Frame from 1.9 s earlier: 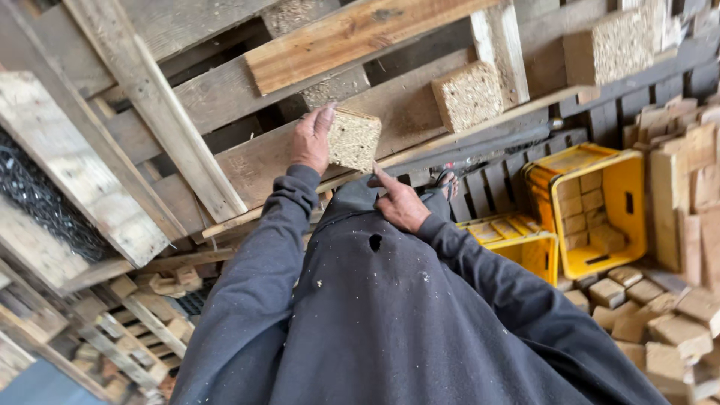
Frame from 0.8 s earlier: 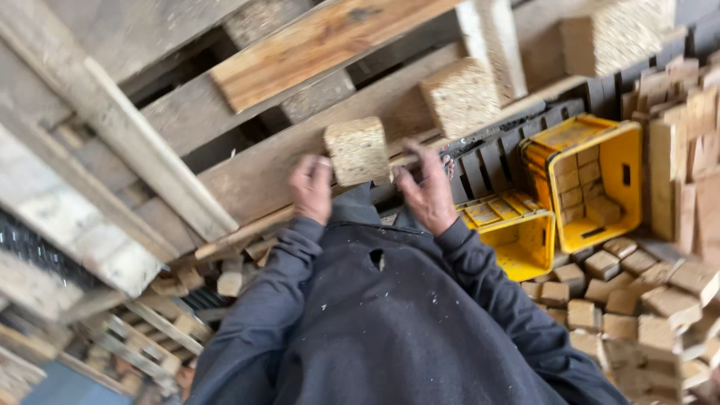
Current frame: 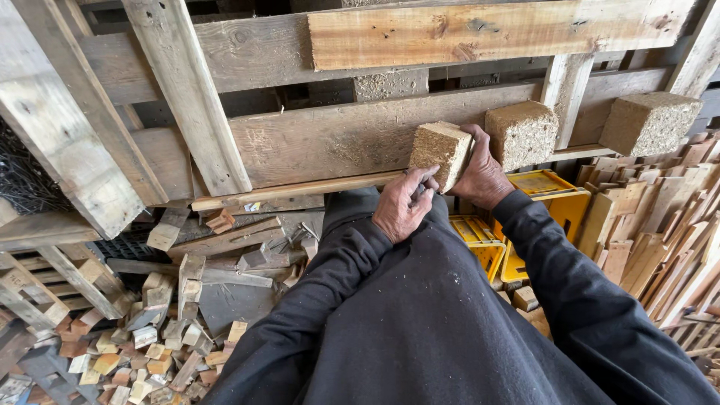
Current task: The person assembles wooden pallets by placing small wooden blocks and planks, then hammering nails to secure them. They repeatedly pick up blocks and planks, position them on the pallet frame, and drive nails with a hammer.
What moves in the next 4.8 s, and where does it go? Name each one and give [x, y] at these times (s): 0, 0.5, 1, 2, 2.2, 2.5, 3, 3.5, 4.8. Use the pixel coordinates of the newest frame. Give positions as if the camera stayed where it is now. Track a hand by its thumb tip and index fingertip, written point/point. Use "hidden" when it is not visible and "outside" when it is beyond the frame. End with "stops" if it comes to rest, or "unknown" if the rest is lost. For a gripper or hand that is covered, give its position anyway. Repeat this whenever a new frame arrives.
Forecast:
chipboard block: [441, 155] [381, 155] [380, 182] [380, 182] [380, 182] [380, 182] [380, 182] [380, 182] hidden
orange-brown wooden plank: [495, 32] [495, 32] [508, 39] [525, 155] [511, 151] [527, 156] [538, 159] [549, 161] [551, 158]
left hand: [431, 194]/[435, 167] [376, 173]/[353, 151] [446, 75]/[453, 14] [494, 193]/[501, 117] [562, 173]/[600, 107] [582, 157]/[614, 109] [585, 156]/[626, 111] [589, 152]/[618, 113] [436, 116]/[448, 119]
right hand: [430, 185]/[464, 128] [393, 192]/[399, 129] [485, 171]/[501, 148] [593, 161]/[644, 141] [565, 157]/[645, 141] [573, 152]/[645, 139] [568, 149]/[634, 138] [577, 153]/[652, 138] outside

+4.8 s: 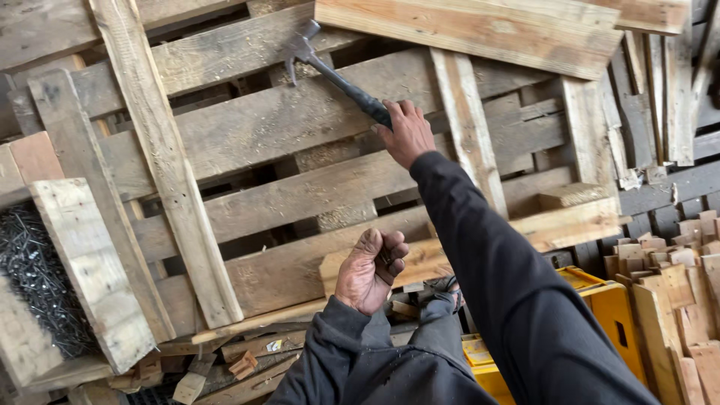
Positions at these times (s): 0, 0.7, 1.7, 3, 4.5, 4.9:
claw hammer: [343, 84] [509, 229] [561, 299] outside [564, 334] [567, 333]
small bunch of nails: [386, 256] [431, 203] [566, 233] hidden [536, 205] [538, 213]
left hand: [370, 235]/[380, 236] [431, 209]/[436, 202] [575, 238]/[576, 232] [564, 194]/[569, 177] [546, 209]/[542, 179] [552, 218]/[550, 212]
right hand: [378, 129]/[385, 98] [475, 279]/[480, 272] [554, 336]/[546, 333] outside [551, 343]/[527, 346] [546, 348]/[522, 347]

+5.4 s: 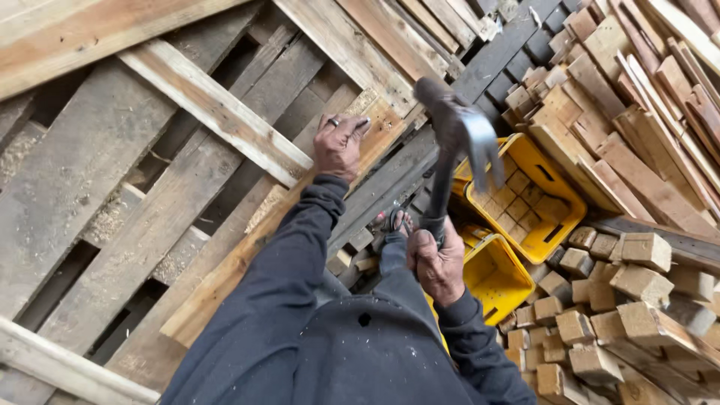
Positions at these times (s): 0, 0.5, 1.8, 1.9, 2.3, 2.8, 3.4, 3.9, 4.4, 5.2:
claw hammer: [442, 180] [617, 296] [413, 162] [448, 160] [409, 166] [242, 105] [96, 151] [10, 232] stops
left hand: [366, 127]/[362, 120] [330, 130]/[305, 84] [328, 126]/[298, 83] [327, 120]/[298, 77] [326, 112]/[298, 69] [319, 257]/[295, 238] outside outside outside outside
right hand: [419, 233]/[416, 228] [487, 268]/[473, 242] [423, 208]/[425, 218] [440, 218]/[438, 221] [417, 206]/[420, 215] [281, 131]/[298, 108] [174, 147]/[160, 117] [103, 285]/[87, 280] [11, 399]/[3, 401] outside

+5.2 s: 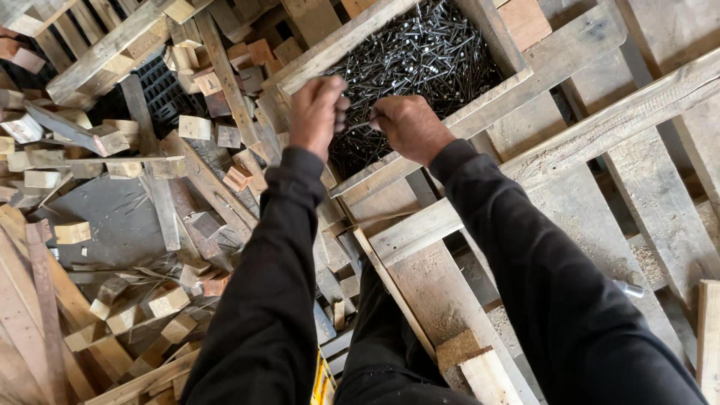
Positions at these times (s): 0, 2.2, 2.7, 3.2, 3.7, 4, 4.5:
orange-brown wooden plank: [491, 380] [491, 380] [491, 380] [491, 380] [491, 380] [491, 380] outside
claw hammer: [630, 289] outside outside outside outside outside outside
small bunch of nails: [347, 113] hidden hidden hidden [449, 401] outside hidden
left hand: [339, 79]/[346, 94] [510, 383]/[506, 376] outside outside/[442, 396] outside/[444, 401] outside outside
right hand: [374, 116]/[378, 122] outside outside outside outside outside outside

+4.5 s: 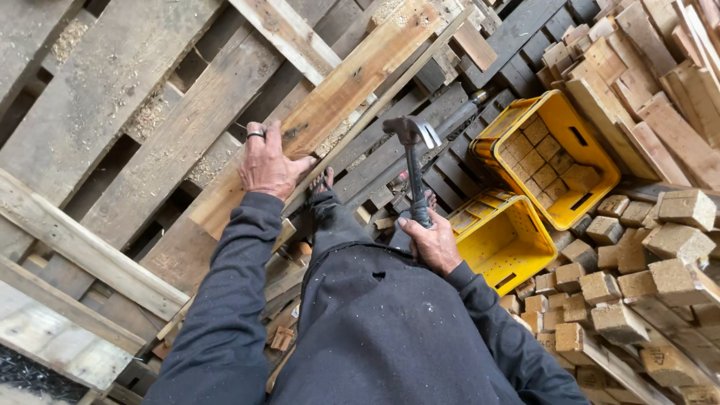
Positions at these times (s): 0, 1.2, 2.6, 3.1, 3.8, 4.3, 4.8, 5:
claw hammer: [415, 180] [395, 167] [386, 161] [395, 142] [352, 193] [384, 186] [428, 116] [423, 162]
left hand: [316, 163]/[280, 122] [330, 156]/[301, 126] [335, 148]/[303, 121] [340, 148]/[303, 114] [328, 126]/[303, 113] [329, 127]/[303, 112] [331, 127]/[306, 112] [299, 120]/[282, 101]
right hand: [401, 221]/[410, 224] [387, 214]/[396, 213] [387, 201]/[393, 199] [391, 184]/[400, 184] [382, 214]/[389, 198] [419, 209]/[428, 196] [456, 149]/[470, 135] [442, 195]/[450, 186]

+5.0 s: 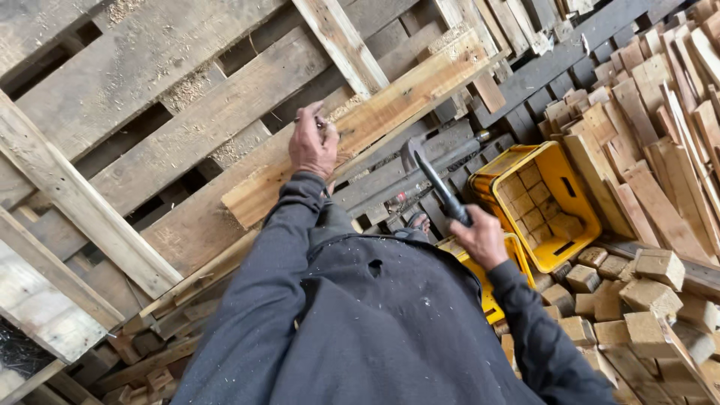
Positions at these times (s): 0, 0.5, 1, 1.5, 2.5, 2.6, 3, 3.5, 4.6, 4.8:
claw hammer: [439, 186] [403, 176] [402, 173] [403, 171] [407, 154] [426, 139] [522, 143] [462, 131] [455, 101] [588, 164]
small bunch of nails: [321, 124] [306, 118] [352, 147] [339, 112] [358, 120] [361, 118] [327, 106] [324, 103] [316, 99] [318, 99]
left hand: [333, 126]/[322, 105] [312, 115]/[309, 109] [342, 119]/[352, 125] [354, 109]/[352, 108] [368, 118]/[361, 118] [367, 117]/[361, 116] [331, 101]/[333, 105] [326, 96]/[328, 102] [315, 92]/[318, 90] [316, 88]/[316, 80]
right hand: [452, 219]/[460, 212] [402, 210]/[407, 215] [400, 208]/[401, 206] [405, 208]/[406, 214] [413, 191]/[414, 202] [425, 176]/[426, 189] [457, 184]/[444, 187] [457, 182]/[450, 185] [444, 163]/[449, 170] [462, 193]/[454, 177]

